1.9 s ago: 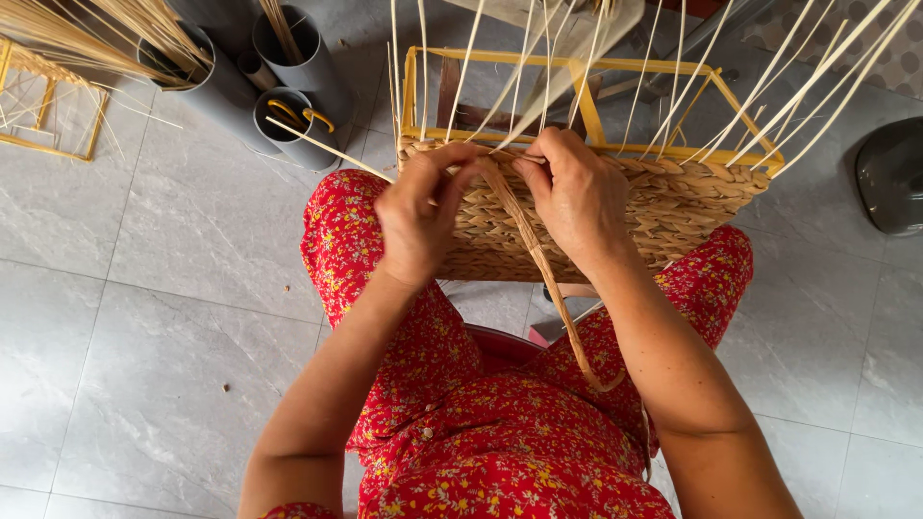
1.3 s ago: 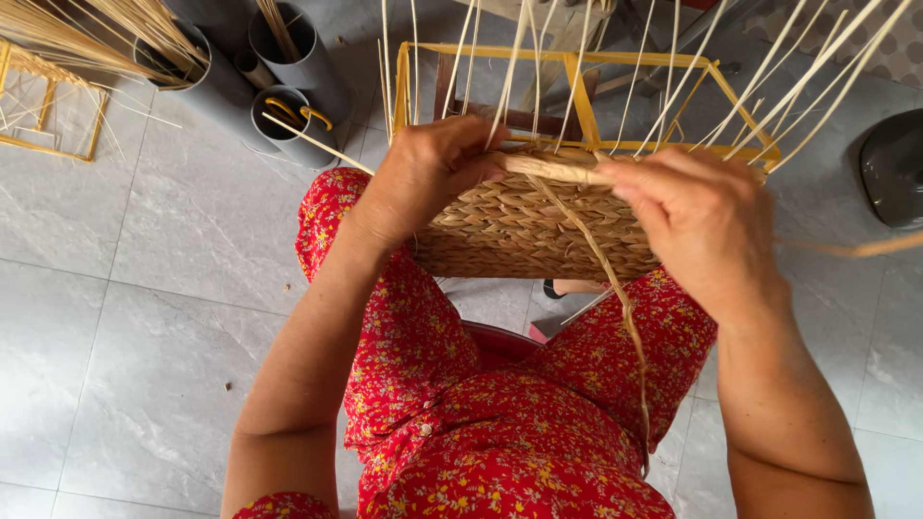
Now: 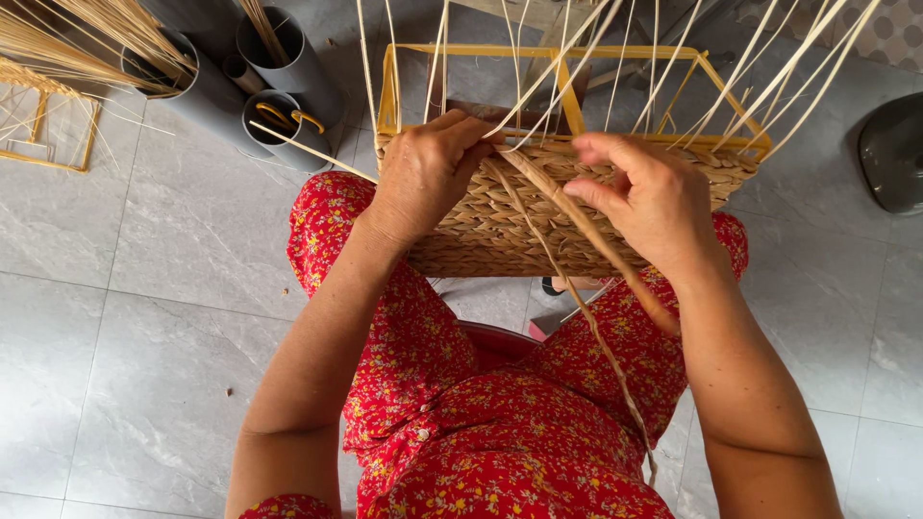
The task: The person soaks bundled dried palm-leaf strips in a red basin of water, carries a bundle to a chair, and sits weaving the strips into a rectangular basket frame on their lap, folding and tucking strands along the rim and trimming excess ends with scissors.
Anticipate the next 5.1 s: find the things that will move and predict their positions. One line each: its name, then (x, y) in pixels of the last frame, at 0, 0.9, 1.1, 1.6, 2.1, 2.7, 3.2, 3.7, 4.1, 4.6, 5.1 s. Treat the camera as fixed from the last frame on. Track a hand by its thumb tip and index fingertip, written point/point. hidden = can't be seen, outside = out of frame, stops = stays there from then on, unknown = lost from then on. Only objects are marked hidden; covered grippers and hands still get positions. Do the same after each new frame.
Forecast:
long dried palm-leaf strip: (584, 310) (584, 310) (584, 310) (584, 310) (772, 297) (656, 144) (669, 171) (678, 348) (654, 307) (671, 292) (689, 364)
shorter thick dried palm-leaf strip: (598, 242) (572, 146) (650, 155) (669, 154) (628, 152) (696, 158) (574, 211) (593, 243) (587, 239) (599, 251) (600, 216)
left hand: (494, 145)/(494, 134) (495, 158)/(474, 121) (496, 142)/(483, 121) (497, 144)/(502, 134) (510, 145)/(504, 139) (500, 152)/(501, 142) (519, 139)/(513, 133) (527, 145)/(544, 129) (521, 143)/(514, 125) (539, 143)/(528, 133) (535, 151)/(532, 141)
right hand: (566, 186)/(574, 143) (558, 178)/(591, 154) (510, 201)/(538, 155) (542, 171)/(537, 161) (697, 163)/(679, 140) (543, 133)/(528, 102) (635, 167)/(625, 164) (575, 168)/(594, 138) (575, 155)/(603, 148) (618, 178)/(627, 168) (603, 233)/(609, 218)

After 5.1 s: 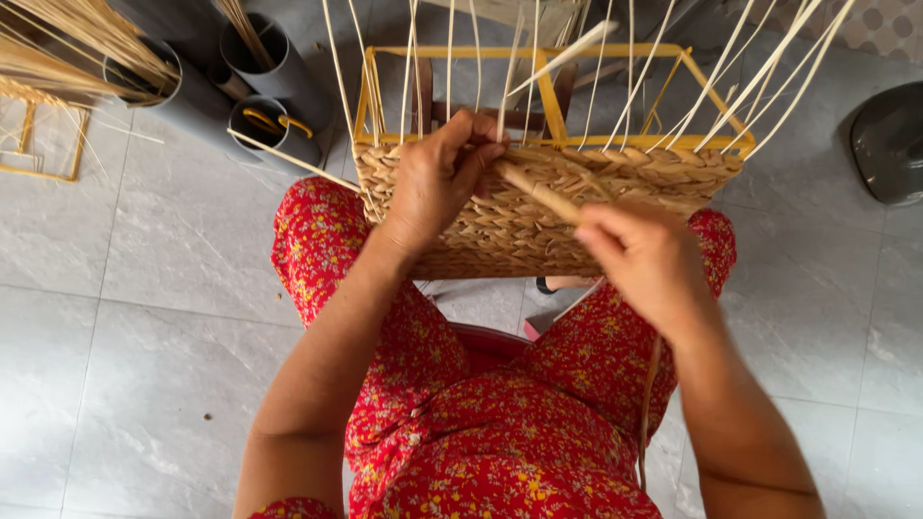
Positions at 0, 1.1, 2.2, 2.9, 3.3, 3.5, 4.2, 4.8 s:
long dried palm-leaf strip: (653, 360) (626, 317) (626, 302) (823, 173) (800, 339) (789, 364) (701, 292) (757, 202)
shorter thick dried palm-leaf strip: (570, 212) (665, 137) (580, 160) (640, 183) (649, 181) (656, 181) (716, 189) (646, 178)
left hand: (502, 148)/(498, 138) (527, 137)/(523, 128) (537, 158)/(530, 127) (551, 170)/(547, 151) (540, 189)/(550, 168) (535, 190)/(549, 169) (535, 188)/(546, 169) (541, 180)/(544, 169)
right hand: (574, 229)/(579, 214) (570, 175)/(567, 160) (584, 167)/(604, 160) (909, 193)/(913, 176) outside/(893, 198) outside/(872, 254) (597, 180)/(586, 160) (574, 133)/(566, 117)

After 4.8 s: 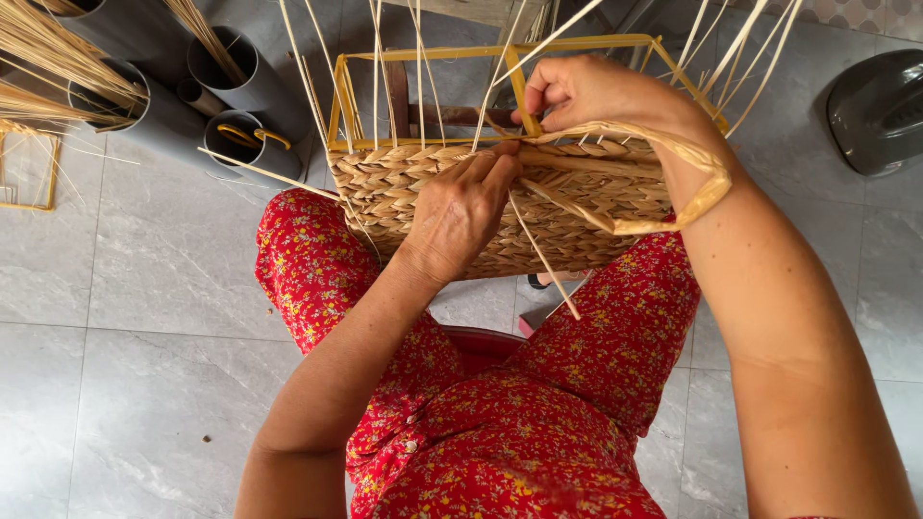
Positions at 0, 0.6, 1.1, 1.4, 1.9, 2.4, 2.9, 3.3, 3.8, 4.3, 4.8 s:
long dried palm-leaf strip: (712, 187) (693, 228) (572, 217) (570, 215) (524, 165) (546, 122) (544, 132) (552, 137) (565, 122) (580, 104) (598, 82)
shorter thick dried palm-leaf strip: (613, 169) (602, 167) (609, 170) (605, 172) (582, 171) (600, 200) (610, 197) (620, 205) (639, 214) (639, 223) (639, 223)
left hand: (507, 178)/(508, 167) (500, 198)/(507, 178) (494, 223)/(495, 193) (495, 224)/(493, 194) (525, 217)/(499, 180) (523, 180)/(509, 157) (507, 142)/(499, 125) (507, 174)/(514, 159) (560, 170)/(573, 153) (584, 146)/(588, 130) (580, 136)/(572, 135)
right hand: (540, 128)/(530, 112) (532, 130)/(528, 113) (587, 84)/(587, 68) (547, 133)/(526, 134) (583, 89)/(586, 78) (564, 127)/(564, 118) (564, 137)/(557, 137) (581, 132)/(568, 135) (578, 131)/(578, 144) (571, 119)/(553, 124) (631, 51)/(617, 36)

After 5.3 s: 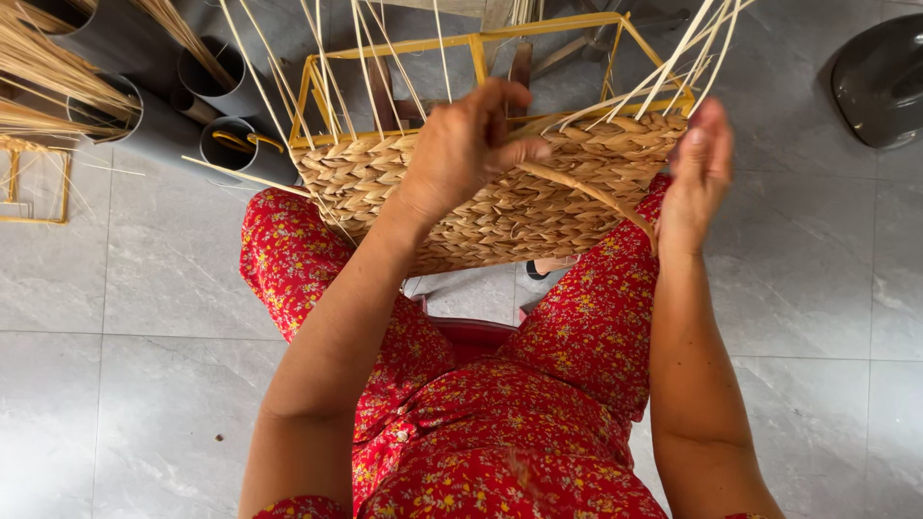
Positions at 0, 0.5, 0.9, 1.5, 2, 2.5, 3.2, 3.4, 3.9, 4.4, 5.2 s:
rectangular woven basket with yellow frame: (487, 161) (490, 161) (485, 169) (480, 170) (463, 173) stops
long dried palm-leaf strip: (519, 79) (550, 162) (536, 162) (618, 270) (578, 272) (678, 195) (521, 115) (570, 196) (552, 225) (575, 241) (684, 234)
shorter thick dried palm-leaf strip: (591, 192) (591, 192) (591, 192) (591, 192) (591, 192) (527, 154) (471, 64) (473, 53) (473, 43) (524, 109) (543, 110)
left hand: (530, 134)/(517, 113) (559, 230)/(573, 201) (566, 268)/(590, 241) (638, 317)/(690, 295) (613, 362)/(638, 336) (465, 142)/(473, 120) (465, 106)/(459, 89) (465, 101)/(459, 87) (476, 86)/(469, 78) (495, 97)/(498, 84) (496, 92)/(490, 84)
right hand: (698, 128)/(703, 108) (668, 117)/(645, 107) (652, 105)/(631, 102) (634, 93)/(614, 97) (596, 156)/(637, 114) (584, 156)/(569, 155) (548, 108)/(540, 87) (521, 102)/(512, 94) (493, 94)/(494, 95) (540, 116)/(553, 97) (649, 140)/(631, 117)

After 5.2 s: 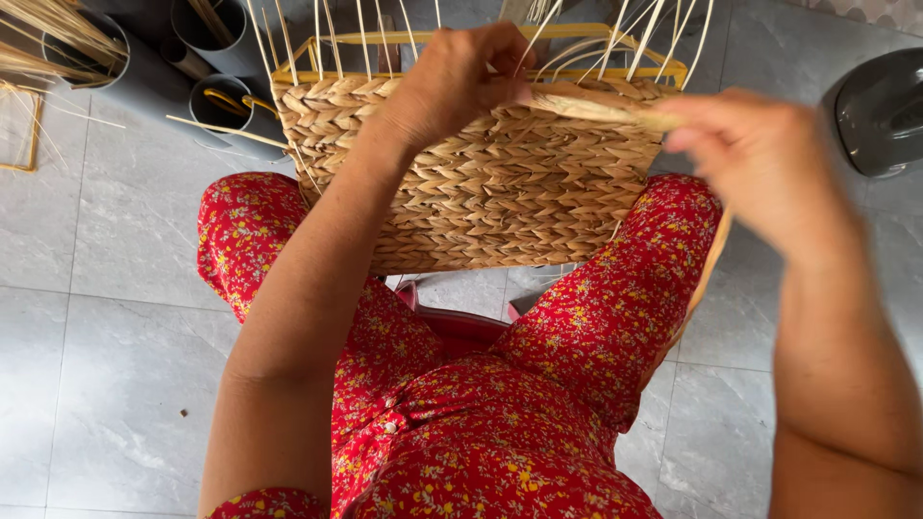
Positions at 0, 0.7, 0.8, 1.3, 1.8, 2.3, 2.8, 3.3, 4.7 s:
long dried palm-leaf strip: (714, 245) (722, 56) (721, 79) (708, 76) (649, 199) (721, 179) (665, 123) (663, 126) (638, 148)
shorter thick dried palm-leaf strip: (591, 94) (554, 106) (548, 106) (578, 116) (588, 167) (598, 165) (605, 167) (645, 86) (625, 92)
left hand: (526, 72)/(520, 62) (521, 84)/(509, 73) (523, 87)/(510, 74) (524, 77)/(521, 65) (549, 76)/(546, 68) (547, 57)/(543, 70) (548, 86)/(539, 51) (562, 81)/(549, 74) (567, 76)/(564, 70)
right hand: (688, 140)/(671, 114) (557, 66)/(555, 65) (547, 68)/(546, 70) (616, 33)/(611, 33) (603, 91)/(609, 70) (686, 131)/(676, 132) (774, 140)/(778, 125) (675, 93)/(672, 82) (612, 102)/(630, 74)

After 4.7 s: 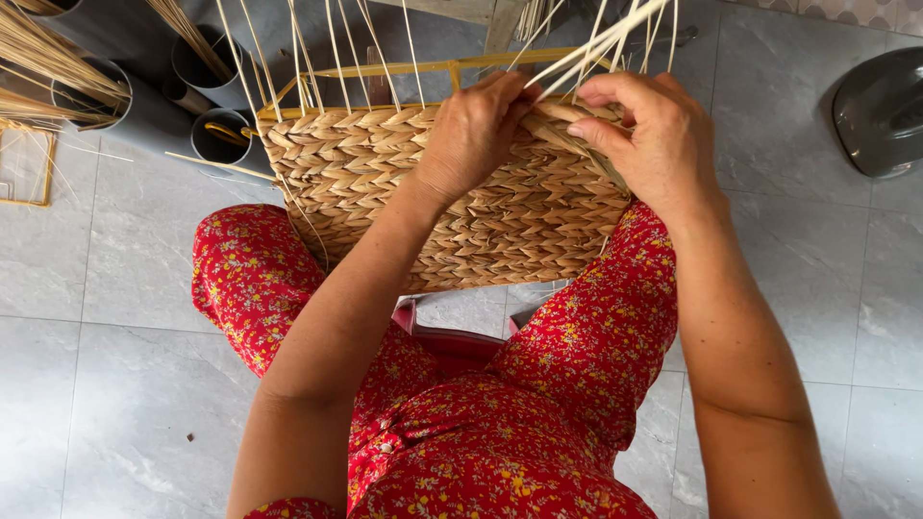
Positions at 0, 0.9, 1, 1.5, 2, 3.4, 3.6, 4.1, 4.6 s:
long dried palm-leaf strip: (606, 166) (569, 136) (585, 154) (822, 116) (687, 172) (623, 115) (610, 114) hidden hidden
shorter thick dried palm-leaf strip: (591, 112) (601, 111) (613, 114) (607, 108) (586, 128) (604, 181) (604, 132) (616, 108) (694, 114)
left hand: (533, 101)/(530, 94) (532, 96)/(527, 90) (532, 92)/(527, 90) (552, 91)/(538, 90) (543, 93)/(538, 85) (568, 105)/(559, 86) (571, 97)/(566, 89) (569, 100)/(568, 86) (571, 92)/(572, 81)
right hand: (576, 123)/(591, 97) (597, 155)/(615, 142) (594, 167)/(607, 156) (653, 98)/(647, 88) (610, 66)/(606, 64) (624, 185)/(619, 151) (635, 162)/(626, 149) (590, 96)/(583, 70) (607, 107)/(614, 91)

